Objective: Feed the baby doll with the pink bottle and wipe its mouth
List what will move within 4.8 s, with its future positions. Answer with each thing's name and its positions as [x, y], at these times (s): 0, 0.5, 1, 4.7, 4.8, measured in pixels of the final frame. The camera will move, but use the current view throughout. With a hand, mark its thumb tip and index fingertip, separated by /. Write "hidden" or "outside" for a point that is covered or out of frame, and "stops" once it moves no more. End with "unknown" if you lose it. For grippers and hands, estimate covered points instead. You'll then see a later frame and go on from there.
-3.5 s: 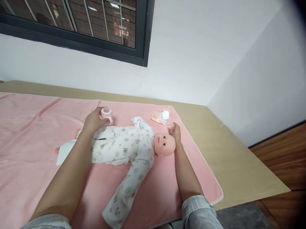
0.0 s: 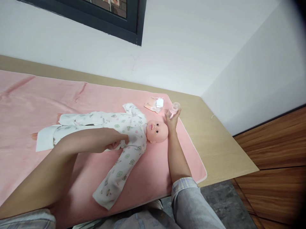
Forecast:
right hand: [166, 113]/[180, 108] [171, 113]/[183, 110] [177, 113]/[187, 111] [177, 113]/[184, 109] [177, 112]/[184, 108]

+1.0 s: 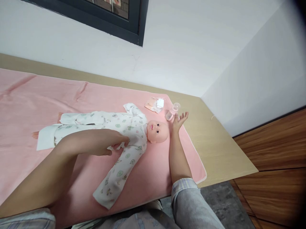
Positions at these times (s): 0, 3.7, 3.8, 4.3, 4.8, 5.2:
pink baby bottle: [172, 113] [172, 113] [172, 113] [172, 113] [173, 106] [147, 108]
clear bottle cap: [177, 107] [177, 107] [177, 107] [177, 106] [180, 101] [157, 98]
left hand: [109, 150]/[122, 151] [112, 150]/[118, 151] [112, 152]/[118, 152] [119, 152]/[120, 151] [126, 136]/[129, 132] [131, 117]/[131, 104]
right hand: [177, 114]/[188, 112] [178, 114]/[184, 110] [177, 112]/[184, 108] [171, 111]/[181, 104] [172, 105]/[185, 97] [148, 108]/[164, 88]

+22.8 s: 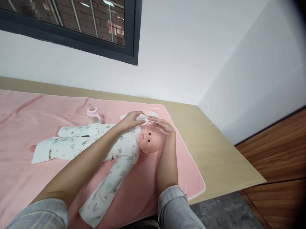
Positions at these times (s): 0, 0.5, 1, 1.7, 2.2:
folded white wipe: [142, 118] [136, 133] [138, 136] [139, 132] [140, 130]
left hand: [148, 121]/[146, 118] [142, 135]/[140, 136] [139, 137]/[138, 139] [138, 134]/[139, 135] [141, 131]/[142, 133]
right hand: [157, 121]/[149, 119] [157, 119]/[153, 115] [152, 121]/[148, 118] stops

